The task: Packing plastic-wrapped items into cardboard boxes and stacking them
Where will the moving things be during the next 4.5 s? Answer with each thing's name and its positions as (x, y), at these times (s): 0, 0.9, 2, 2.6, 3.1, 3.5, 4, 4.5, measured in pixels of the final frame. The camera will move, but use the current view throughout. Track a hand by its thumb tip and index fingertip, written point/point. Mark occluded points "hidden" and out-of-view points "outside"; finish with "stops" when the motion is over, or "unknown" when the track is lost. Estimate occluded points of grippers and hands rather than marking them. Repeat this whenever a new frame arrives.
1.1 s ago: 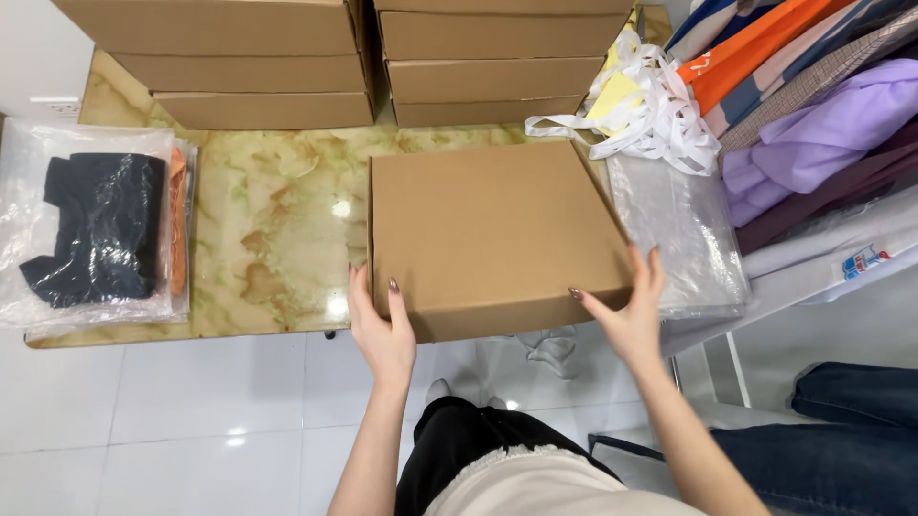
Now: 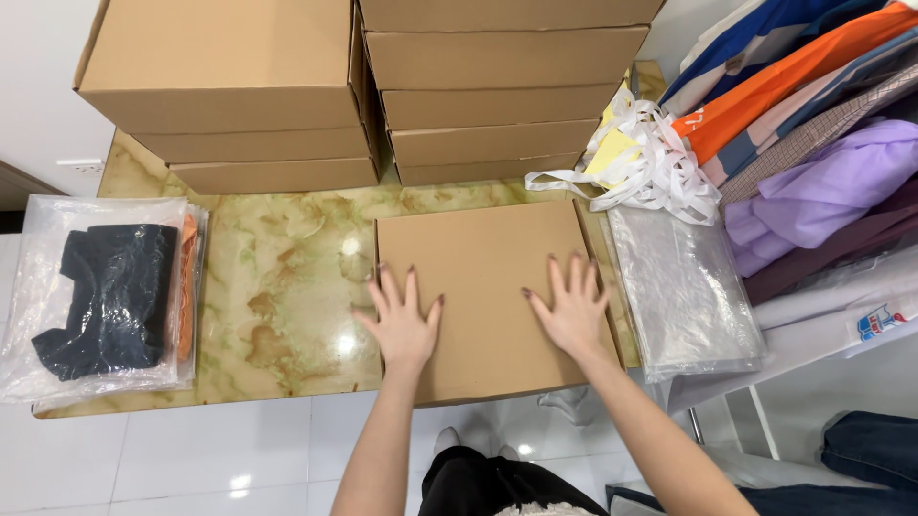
brown cardboard box: (491, 298) (493, 312) (493, 394) (269, 388) (82, 190) (161, 56) outside outside
left hand: (440, 298)/(411, 270) (447, 420)/(394, 362) outside/(363, 484) outside outside outside (8, 17)/outside outside
right hand: (528, 293)/(551, 259) (578, 402)/(597, 324) (612, 476)/(615, 401) (421, 480)/(419, 393) (168, 317)/(187, 222) (197, 116)/(217, 46) (164, 61)/outside (151, 18)/outside

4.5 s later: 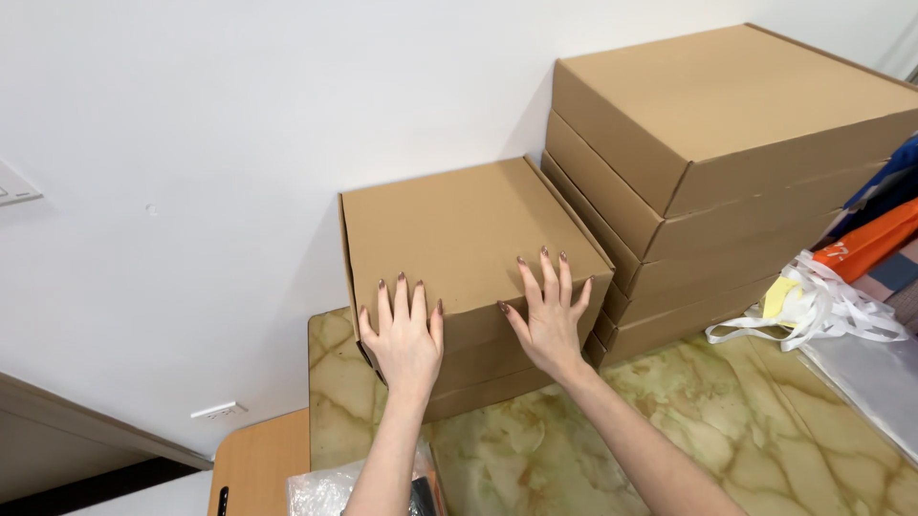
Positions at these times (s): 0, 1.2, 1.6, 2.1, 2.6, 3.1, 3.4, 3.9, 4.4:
brown cardboard box: (729, 109) (729, 109) (729, 109) (729, 109) (729, 109) (729, 109) (729, 109) (715, 115) (747, 154)
left hand: (438, 303)/(420, 285) (472, 361)/(436, 325) (492, 418)/(454, 372) (575, 452)/(537, 402) (733, 431)/(690, 382) (852, 316)/(823, 270) (795, 205)/(759, 166) (789, 160)/(739, 131) (855, 180)/(744, 178)
right hand: (502, 305)/(519, 262) (517, 362)/(524, 309) (547, 420)/(548, 367) (637, 461)/(638, 406) (854, 437)/(849, 384) outside outside outside outside

